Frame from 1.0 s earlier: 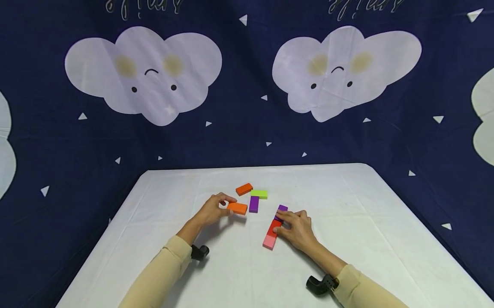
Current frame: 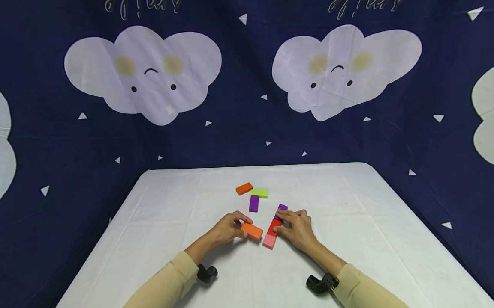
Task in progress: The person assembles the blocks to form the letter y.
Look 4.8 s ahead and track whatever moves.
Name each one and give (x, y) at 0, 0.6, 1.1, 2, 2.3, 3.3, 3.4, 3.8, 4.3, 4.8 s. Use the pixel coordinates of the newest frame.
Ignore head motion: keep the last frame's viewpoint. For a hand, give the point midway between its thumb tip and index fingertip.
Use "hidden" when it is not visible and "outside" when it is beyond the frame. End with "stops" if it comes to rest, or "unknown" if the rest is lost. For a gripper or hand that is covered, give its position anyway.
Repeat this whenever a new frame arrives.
left hand: (249, 230) (253, 233) (253, 234) (254, 234) (253, 235) (247, 210) (247, 208) (248, 202) (251, 201) (253, 202)

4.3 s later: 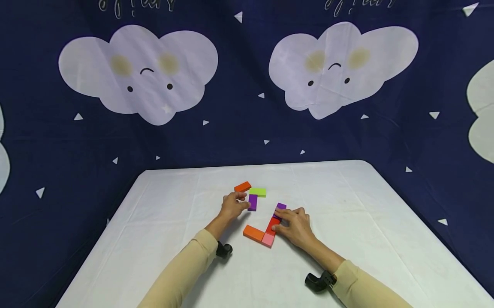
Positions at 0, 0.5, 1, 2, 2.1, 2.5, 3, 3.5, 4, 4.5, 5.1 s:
purple block: (252, 203) (252, 203) (252, 201) (242, 203) (241, 203) (239, 201) (234, 209) (234, 220) (234, 224) stops
left hand: (249, 200) (251, 201) (254, 203) (238, 203) (236, 203) (233, 202) (229, 209) (228, 219) (229, 222) stops

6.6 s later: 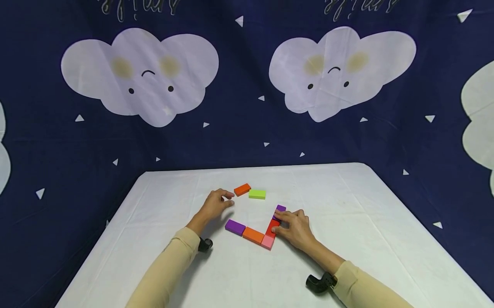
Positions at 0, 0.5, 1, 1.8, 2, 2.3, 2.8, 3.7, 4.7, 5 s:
dark orange block: (242, 189) (242, 189) (243, 189) (245, 192) (244, 192) (244, 192) (236, 192) (231, 195) (248, 229) (252, 243)
left hand: (234, 200) (239, 190) (241, 189) (245, 192) (246, 191) (248, 192) (239, 193) (234, 195) (251, 231) (256, 245)

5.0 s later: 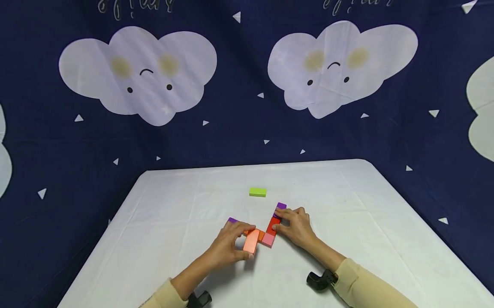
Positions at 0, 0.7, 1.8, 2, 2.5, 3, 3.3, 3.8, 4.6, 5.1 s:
dark orange block: (251, 241) (257, 260) (261, 259) (261, 259) (261, 256) stops
left hand: (255, 244) (262, 261) (263, 260) (262, 259) (262, 257) (262, 256) (262, 255) (260, 251) (258, 201) (256, 189)

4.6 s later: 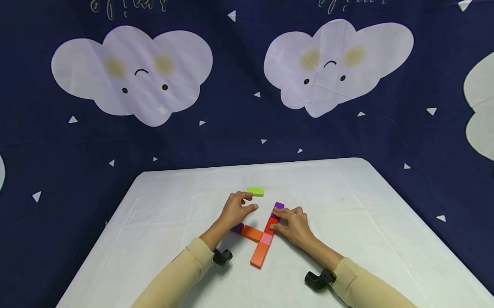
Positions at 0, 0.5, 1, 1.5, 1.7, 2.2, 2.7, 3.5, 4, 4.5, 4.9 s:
lime green block: (255, 192) (255, 192) (255, 191) (257, 191) (257, 191) (254, 195) (255, 200) (249, 199) (243, 192) (238, 206) (240, 234)
left hand: (256, 201) (253, 189) (253, 186) (256, 191) (255, 191) (251, 201) (256, 199) (252, 200) (245, 193) (241, 207) (244, 234)

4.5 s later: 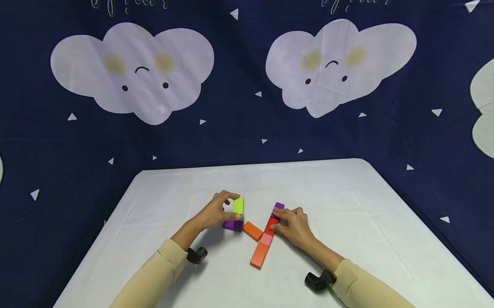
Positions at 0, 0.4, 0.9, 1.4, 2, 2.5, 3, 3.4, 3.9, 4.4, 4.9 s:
lime green block: (238, 206) (240, 234) (243, 269) (245, 285) (246, 285) (247, 282) (249, 278) stops
left hand: (241, 207) (244, 235) (248, 270) (251, 287) (249, 287) (247, 283) (249, 279) (246, 251) (248, 227) (248, 231) (240, 228)

